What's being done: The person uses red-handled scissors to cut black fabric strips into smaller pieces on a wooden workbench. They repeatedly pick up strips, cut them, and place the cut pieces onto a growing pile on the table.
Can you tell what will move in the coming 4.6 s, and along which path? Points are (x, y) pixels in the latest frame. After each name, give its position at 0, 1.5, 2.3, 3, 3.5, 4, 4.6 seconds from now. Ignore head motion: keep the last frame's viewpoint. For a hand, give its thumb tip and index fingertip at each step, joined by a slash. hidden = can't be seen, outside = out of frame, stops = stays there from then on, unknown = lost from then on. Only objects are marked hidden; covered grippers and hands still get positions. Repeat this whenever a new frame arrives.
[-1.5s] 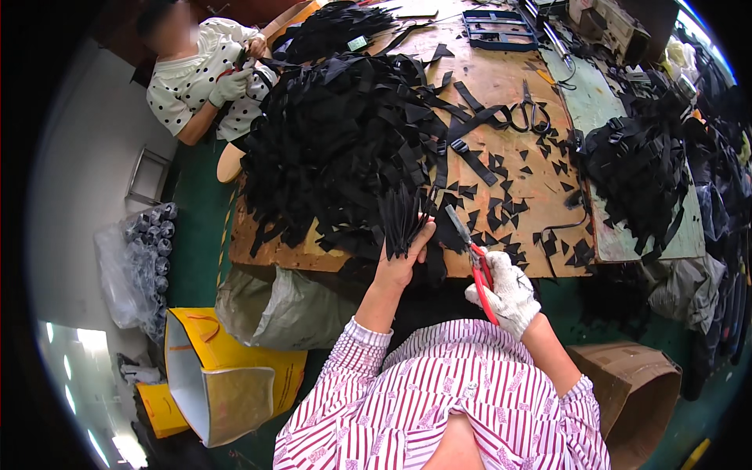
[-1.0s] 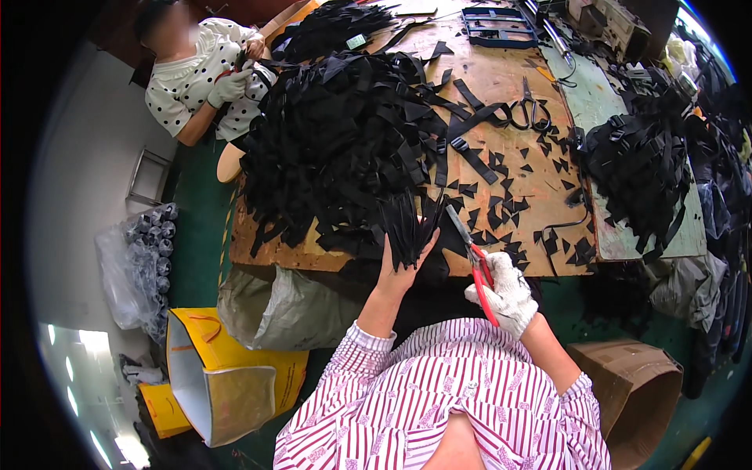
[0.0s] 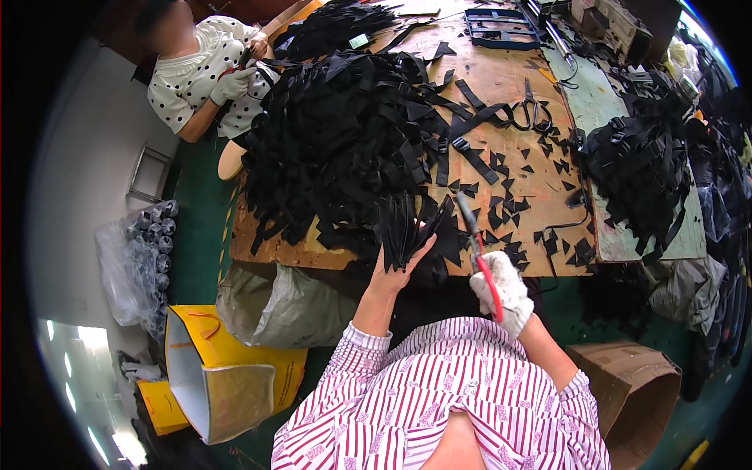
red-handled scissors: (481, 255) (601, 271) (639, 291) (635, 296) (638, 311) (634, 306) (632, 304)
thick bundle of black straps: (403, 231) (307, 143) (523, 63) (628, 90) (683, 121) (628, 162) (647, 157)
left hand: (415, 246)/(412, 219) (347, 72)/(342, 65) outside (656, 10)/(643, 10) (720, 95)/(710, 85) (657, 125)/(647, 109) (668, 132)/(659, 116)
right hand: (470, 280)/(480, 266) (573, 285)/(588, 274) (612, 297)/(623, 289) (616, 296)/(625, 295) (630, 305)/(632, 307) (624, 301)/(630, 304) (619, 303)/(627, 297)

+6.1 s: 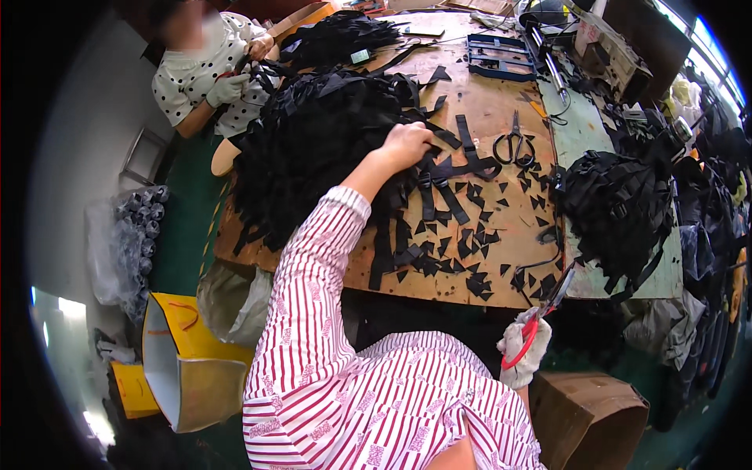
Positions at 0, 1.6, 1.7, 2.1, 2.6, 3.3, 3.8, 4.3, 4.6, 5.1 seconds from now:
red-handled scissors: (537, 318) (481, 305) (481, 305) (479, 309) (477, 316) (471, 299) (474, 306) (488, 309) (500, 309) (508, 312)
small bunch of black straps with triangular ends: (425, 159) (468, 278) (467, 278) (465, 283) (456, 300) (435, 285) (449, 290) (446, 264) (457, 198) (467, 164)
left hand: (426, 149)/(427, 144) (470, 261)/(467, 266) (470, 261)/(466, 266) (467, 274)/(463, 277) (455, 289)/(452, 293) (433, 286)/(438, 278) (445, 289)/(448, 282) (449, 278)/(458, 252) (462, 203)/(468, 204) (467, 164)/(465, 164)
right hand: (512, 327)/(530, 318) (466, 337)/(488, 317) (466, 337)/(488, 317) (460, 337)/(480, 321) (467, 344)/(474, 330) (460, 327)/(469, 310) (465, 333)/(470, 318) (479, 323)/(482, 323) (489, 325)/(490, 325) (499, 333)/(499, 325)

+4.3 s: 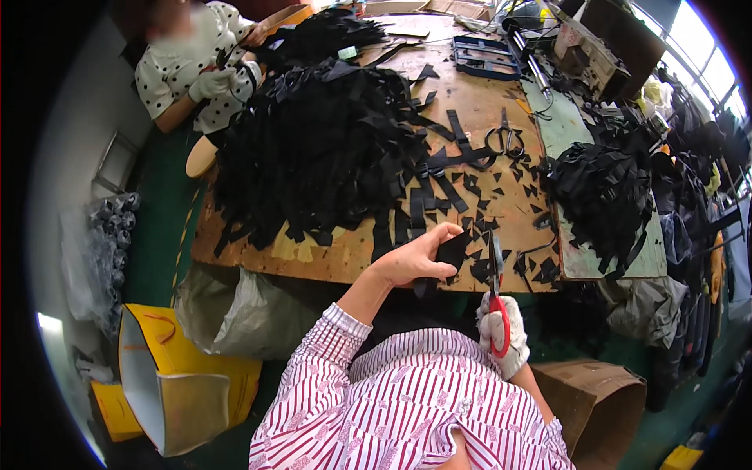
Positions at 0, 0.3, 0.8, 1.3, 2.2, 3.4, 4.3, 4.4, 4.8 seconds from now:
red-handled scissors: (496, 294) (505, 294) (512, 298) (500, 289) (519, 234) (506, 248) (502, 286) (502, 288) (496, 287)
small bunch of black straps with triangular ends: (452, 250) (456, 186) (458, 157) (454, 165) (478, 252) (475, 256) (462, 240) (463, 239) (469, 253)
left hand: (457, 264)/(463, 239) (461, 192)/(466, 193) (458, 157)/(455, 158) (449, 162)/(447, 158) (485, 244)/(485, 231) (480, 278)/(487, 283) (464, 247)/(464, 253) (463, 245)/(463, 252) (471, 258)/(466, 269)
right hand: (490, 308)/(489, 310) (496, 311)/(496, 312) (506, 319)/(505, 311) (493, 315)/(492, 306) (492, 254)/(517, 235) (484, 272)/(509, 252) (488, 319)/(510, 293) (490, 321)/(510, 295) (487, 317)/(508, 287)

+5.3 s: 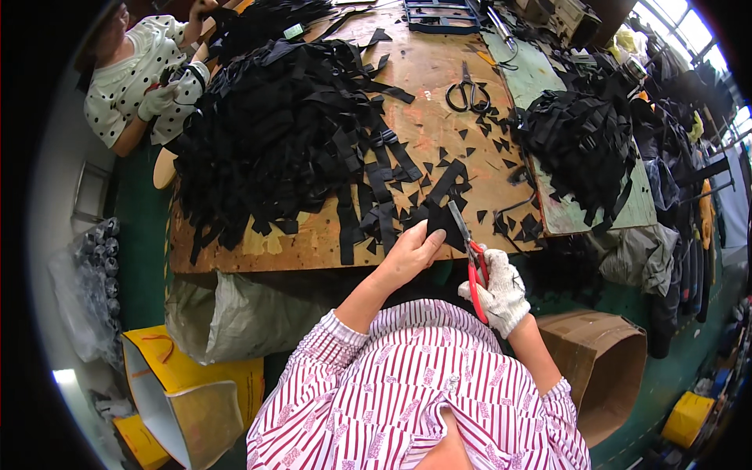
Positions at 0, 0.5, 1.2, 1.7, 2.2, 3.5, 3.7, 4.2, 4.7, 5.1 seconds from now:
red-handled scissors: (472, 256) (473, 251) (490, 228) (526, 220) (512, 229) (478, 220) (476, 221) (482, 227) (472, 219) (482, 222)
small bunch of black straps with triangular ends: (444, 224) (449, 230) (460, 252) (374, 171) (169, 109) (312, 115) (327, 131) (305, 92) (281, 100) (224, 35)
left hand: (443, 231)/(437, 243) (450, 239)/(448, 247) (465, 271)/(448, 266) (399, 195)/(409, 183) (174, 97)/(189, 84) (312, 122)/(323, 108) (317, 124)/(322, 116) (291, 94)/(294, 83) (288, 80)/(286, 82) (244, 1)/(276, 9)
right hand: (461, 290)/(483, 251) (462, 283)/(483, 257) (473, 254)/(495, 231) (501, 237)/(521, 224) (494, 247)/(511, 235) (459, 247)/(478, 232) (459, 249)/(478, 231) (464, 251)/(484, 235) (454, 250)/(473, 231) (461, 247)/(481, 230)

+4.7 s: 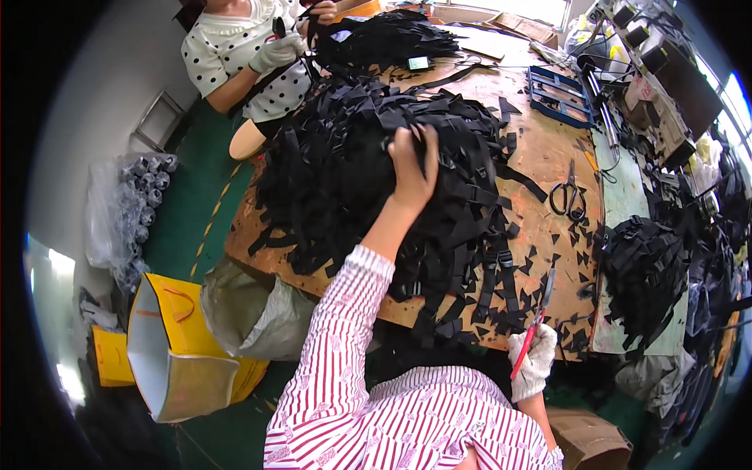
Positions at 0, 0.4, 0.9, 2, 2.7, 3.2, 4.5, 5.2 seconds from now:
red-handled scissors: (537, 320) (544, 325) (550, 339) (541, 345) (508, 344) stops
small bunch of black straps with triangular ends: (411, 147) (394, 65) (327, 167) (381, 235) (445, 287) (459, 307) (463, 314) (458, 308)
left hand: (425, 131)/(421, 131) (436, 44)/(450, 59) (288, 99)/(319, 92) (396, 204)/(400, 209) (482, 290)/(479, 291) (494, 311)/(491, 313) (492, 322)/(489, 324) (490, 314)/(488, 320)
right hand: (512, 341)/(533, 330) (519, 341)/(540, 332) (527, 352)/(548, 346) (520, 358)/(539, 350) (492, 374)/(515, 344) (491, 370)/(521, 338) (489, 368)/(507, 352) (487, 371)/(510, 345)

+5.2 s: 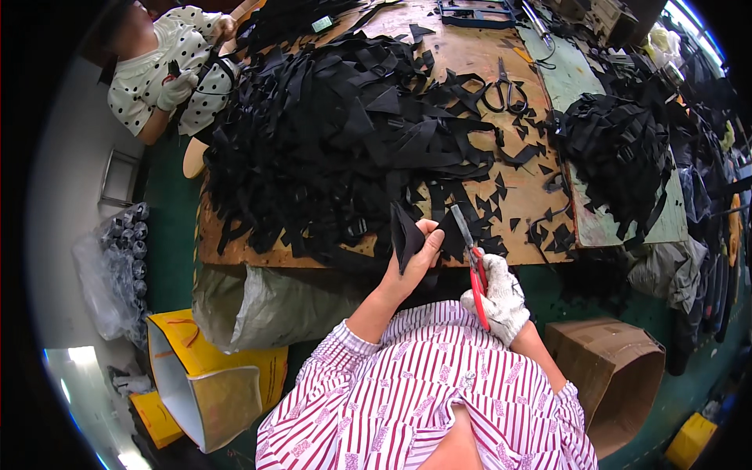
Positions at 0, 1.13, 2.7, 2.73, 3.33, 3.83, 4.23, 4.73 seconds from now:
red-handled scissors: (475, 260) (492, 258) (466, 256) (464, 255) (457, 252) (459, 252) (460, 251) (466, 247)
small bunch of black straps with triangular ends: (407, 235) (380, 169) (365, 206) (369, 208) (396, 228) (400, 233) (404, 231) (411, 230)
left hand: (442, 232)/(444, 239) (371, 153)/(371, 122) (380, 206)/(391, 214) (384, 208)/(394, 215) (423, 227)/(425, 236) (423, 240)/(417, 222) (430, 237)/(429, 238) (431, 235)/(433, 236)
right hand: (464, 295)/(482, 261) (488, 282)/(493, 271) (458, 294)/(477, 261) (457, 293)/(476, 257) (450, 287)/(468, 243) (450, 288)/(469, 251) stops

